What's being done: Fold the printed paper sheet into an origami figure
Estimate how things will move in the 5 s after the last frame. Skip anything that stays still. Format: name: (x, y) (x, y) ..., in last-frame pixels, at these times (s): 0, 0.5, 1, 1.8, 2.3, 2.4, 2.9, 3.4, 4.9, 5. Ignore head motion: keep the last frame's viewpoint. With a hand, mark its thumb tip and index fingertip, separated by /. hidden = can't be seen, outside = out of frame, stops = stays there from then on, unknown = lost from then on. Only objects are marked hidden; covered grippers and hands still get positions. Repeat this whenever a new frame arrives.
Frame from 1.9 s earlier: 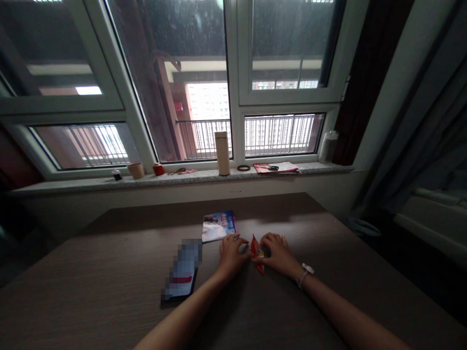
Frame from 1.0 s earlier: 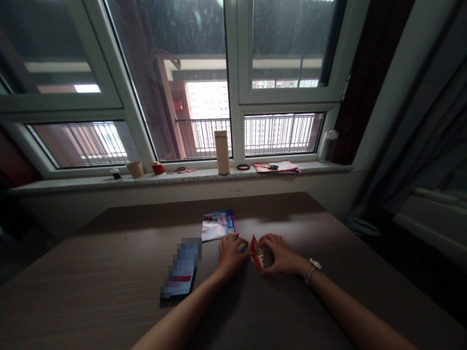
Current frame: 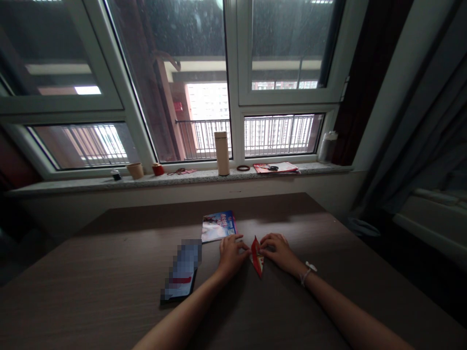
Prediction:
red printed origami paper: (257, 257) (256, 257) (256, 259) (255, 262) (257, 267) (257, 267) (259, 268) (258, 269) (257, 274) (257, 273)

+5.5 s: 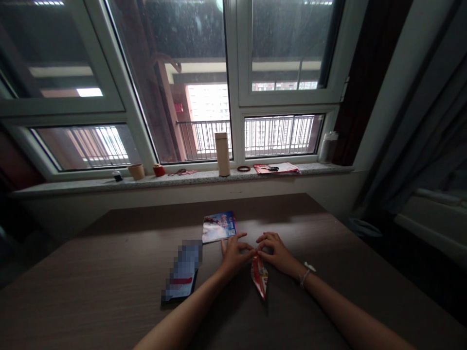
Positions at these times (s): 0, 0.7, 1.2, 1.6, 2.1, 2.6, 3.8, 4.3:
red printed origami paper: (260, 274) (255, 272) (259, 253) stops

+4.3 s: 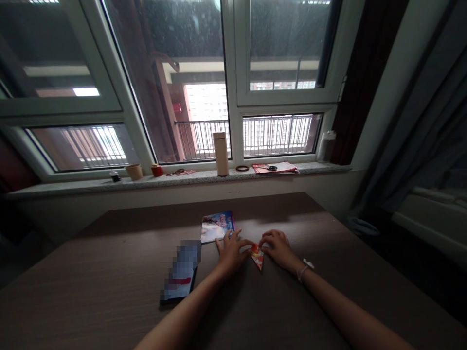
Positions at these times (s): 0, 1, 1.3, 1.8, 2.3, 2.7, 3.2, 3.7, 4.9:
left hand: (250, 250)/(253, 244) (251, 251)/(250, 247) (253, 254)/(250, 246) (256, 259)/(252, 246) (260, 266)/(253, 246) (257, 263)/(252, 246) (254, 258)/(252, 246) (253, 258)/(250, 245) (252, 252)/(250, 248)
right hand: (261, 248)/(259, 246) (259, 249)/(258, 246) (259, 252)/(258, 246) (259, 258)/(258, 246) (259, 258)/(259, 246) (258, 262)/(259, 246) (259, 267)/(258, 246) (261, 260)/(259, 247) (261, 244)/(262, 247)

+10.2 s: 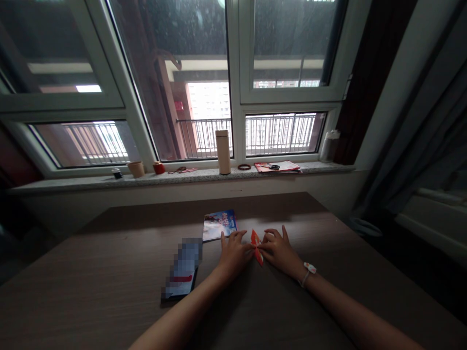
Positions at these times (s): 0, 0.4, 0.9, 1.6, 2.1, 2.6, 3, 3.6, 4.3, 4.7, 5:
right hand: (260, 251)/(256, 251) (260, 251)/(257, 249) (260, 250)/(256, 248) (263, 249)/(259, 249) (262, 248)/(257, 241) (260, 251)/(257, 239) stops

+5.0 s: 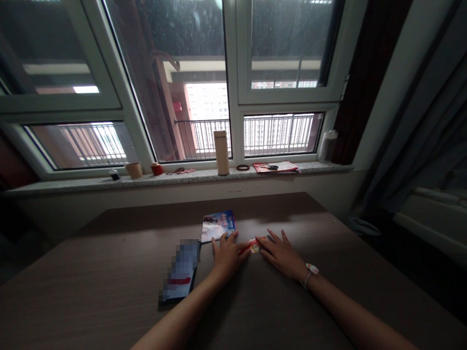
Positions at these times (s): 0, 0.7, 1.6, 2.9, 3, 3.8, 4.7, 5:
red printed origami paper: (254, 245) (254, 246) (255, 247) (257, 246) (257, 246) (263, 233) (258, 247) (257, 247)
right hand: (261, 252)/(256, 238) (264, 249)/(260, 236) (262, 249)/(257, 242) (262, 245)/(261, 245) (262, 244)/(263, 245) (270, 234)/(269, 237) (267, 247)/(257, 247) (264, 249)/(256, 247)

